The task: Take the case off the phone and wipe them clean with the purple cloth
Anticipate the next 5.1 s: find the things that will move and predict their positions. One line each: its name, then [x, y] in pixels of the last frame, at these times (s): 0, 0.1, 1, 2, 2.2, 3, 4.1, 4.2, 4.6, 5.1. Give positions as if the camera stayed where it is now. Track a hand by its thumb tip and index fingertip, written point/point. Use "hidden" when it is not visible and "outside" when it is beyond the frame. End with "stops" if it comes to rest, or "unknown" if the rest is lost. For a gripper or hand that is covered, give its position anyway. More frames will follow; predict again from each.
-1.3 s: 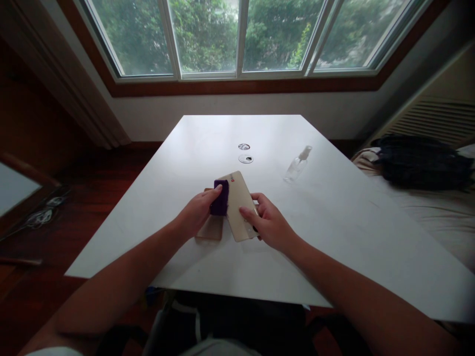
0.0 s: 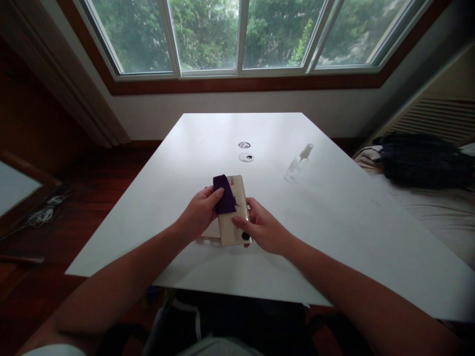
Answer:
gold smartphone: [234, 211] [232, 211] [235, 210] [236, 210] [235, 204] [232, 215] [239, 202] [236, 204] [230, 210] [241, 201]
purple cloth: [224, 195] [224, 195] [220, 200] [221, 206] [225, 209] [217, 197] [231, 219] [230, 217] [224, 206] [233, 221]
left hand: [227, 188]/[232, 187] [228, 190]/[231, 187] [228, 197]/[232, 187] [233, 202]/[231, 195] [235, 204]/[234, 198] [223, 189]/[224, 189] [247, 214]/[243, 207] [243, 210]/[240, 204] [231, 196]/[232, 200] [251, 220]/[244, 208]
right hand: [233, 217]/[234, 207] [232, 219]/[234, 209] [234, 218]/[233, 207] [239, 211]/[237, 204] [239, 208]/[237, 201] [234, 215]/[231, 209] [242, 202]/[240, 199] [240, 205]/[236, 199] [237, 209]/[229, 202] [246, 199]/[245, 197]

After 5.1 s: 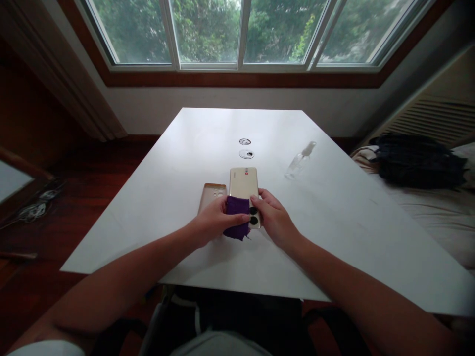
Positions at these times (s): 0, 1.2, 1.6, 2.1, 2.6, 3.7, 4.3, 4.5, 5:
gold smartphone: [244, 198] [255, 189] [264, 183] [265, 182] [260, 184] [260, 185] [271, 177] stops
purple cloth: [237, 218] [234, 207] [237, 211] [242, 212] [240, 207] [237, 207] [239, 199] [235, 199] [234, 198]
left hand: [256, 217]/[248, 204] [236, 191]/[242, 198] [242, 196]/[246, 196] [241, 195]/[255, 200] [247, 201]/[244, 197] [243, 199]/[241, 199] [239, 197]/[233, 189] [235, 199]/[223, 181] [235, 195]/[214, 195]
right hand: [250, 195]/[248, 194] [259, 192]/[261, 196] [264, 188]/[267, 196] [259, 189]/[264, 197] [254, 193]/[256, 206] [255, 193]/[255, 206] [266, 189]/[261, 204] [268, 191]/[262, 207] [269, 189]/[265, 206]

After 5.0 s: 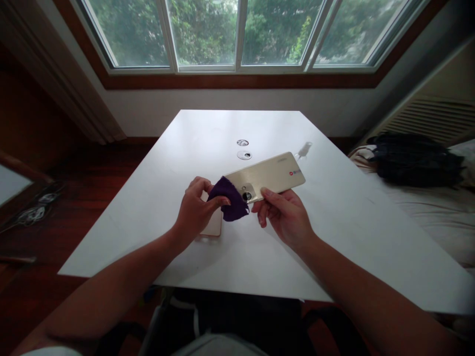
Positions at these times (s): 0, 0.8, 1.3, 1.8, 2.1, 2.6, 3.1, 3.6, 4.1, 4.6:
gold smartphone: [263, 180] [260, 181] [244, 198] [232, 201] [234, 200] [237, 207] [236, 213] [237, 218] [239, 223] [240, 220]
purple cloth: [229, 199] [234, 199] [225, 187] [246, 203] [251, 204] [260, 203] [284, 180] [254, 199] [255, 208] [255, 204]
left hand: [230, 196]/[211, 197] [230, 194]/[228, 197] [224, 182]/[240, 193] [227, 185]/[237, 192] [226, 181]/[241, 192] [229, 188]/[241, 196] [232, 194]/[238, 205] [231, 190]/[242, 206] [235, 193]/[244, 214] [234, 193]/[242, 213]
right hand: [264, 190]/[260, 207] [262, 189]/[258, 199] [247, 203]/[252, 215] [255, 185]/[254, 195] [256, 184]/[244, 197] [260, 189]/[265, 181] [280, 176]/[296, 160] [265, 186]/[263, 176] [251, 193]/[248, 202] [259, 185]/[260, 181]

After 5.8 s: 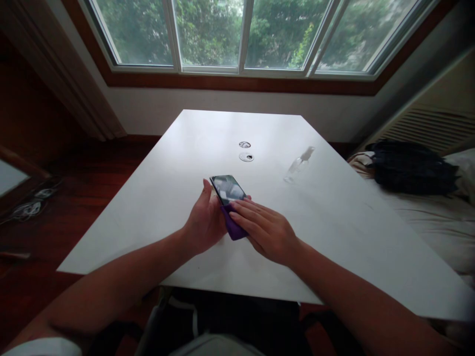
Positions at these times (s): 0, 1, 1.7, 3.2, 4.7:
gold smartphone: [232, 203] [233, 205] [235, 217] [240, 222] [243, 213]
purple cloth: [235, 222] [227, 215] [238, 200] [250, 204] [252, 197]
left hand: [208, 178]/[249, 190] [214, 181]/[245, 195] [224, 188]/[251, 199] [222, 187]/[258, 217] [235, 198]/[254, 208]
right hand: [242, 230]/[226, 217] [227, 232]/[218, 206] [237, 213]/[242, 181] [248, 202]/[247, 181] [249, 204]/[248, 178]

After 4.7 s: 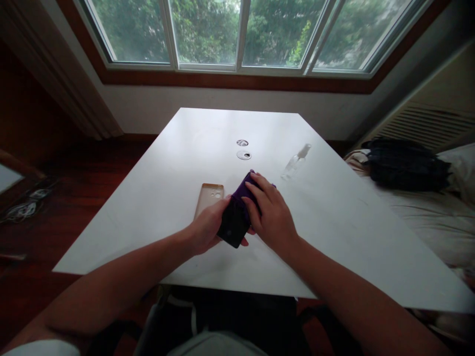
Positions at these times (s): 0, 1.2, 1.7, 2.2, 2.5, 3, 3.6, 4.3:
gold smartphone: [240, 211] [239, 199] [234, 198] [234, 198] [234, 201] [238, 200] [236, 208] [229, 202]
purple cloth: [249, 195] [236, 203] [243, 191] [240, 195] [247, 191] [230, 212] [247, 191] [235, 198]
left hand: [233, 196]/[251, 205] [218, 183]/[244, 194] [212, 178]/[241, 187] [213, 178]/[237, 190] [214, 178]/[238, 191] [211, 180]/[240, 198] [214, 182]/[246, 199] [205, 179]/[239, 192]
right hand: [246, 201]/[245, 175] [231, 233]/[223, 200] [237, 223]/[235, 189] [233, 224]/[228, 193] [242, 215]/[240, 183] [229, 247]/[212, 216] [247, 208]/[246, 178] [233, 231]/[226, 196]

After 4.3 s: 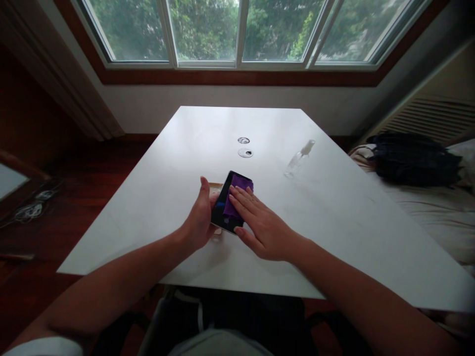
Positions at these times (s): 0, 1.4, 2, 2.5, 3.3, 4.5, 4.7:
gold smartphone: [232, 201] [232, 203] [231, 198] [238, 203] [243, 203] [246, 209] [246, 210]
purple cloth: [237, 197] [240, 201] [238, 204] [243, 199] [247, 209] [251, 191] [251, 191]
left hand: [206, 178]/[242, 191] [208, 178]/[241, 191] [210, 177]/[241, 188] [221, 180]/[244, 189] [239, 196]/[243, 198] [243, 206]/[247, 207] [241, 204]/[247, 208]
right hand: [236, 231]/[228, 195] [239, 234]/[228, 199] [234, 249]/[230, 198] [236, 237]/[232, 194] [245, 239]/[234, 209] [250, 209]/[242, 188] [250, 208]/[242, 189]

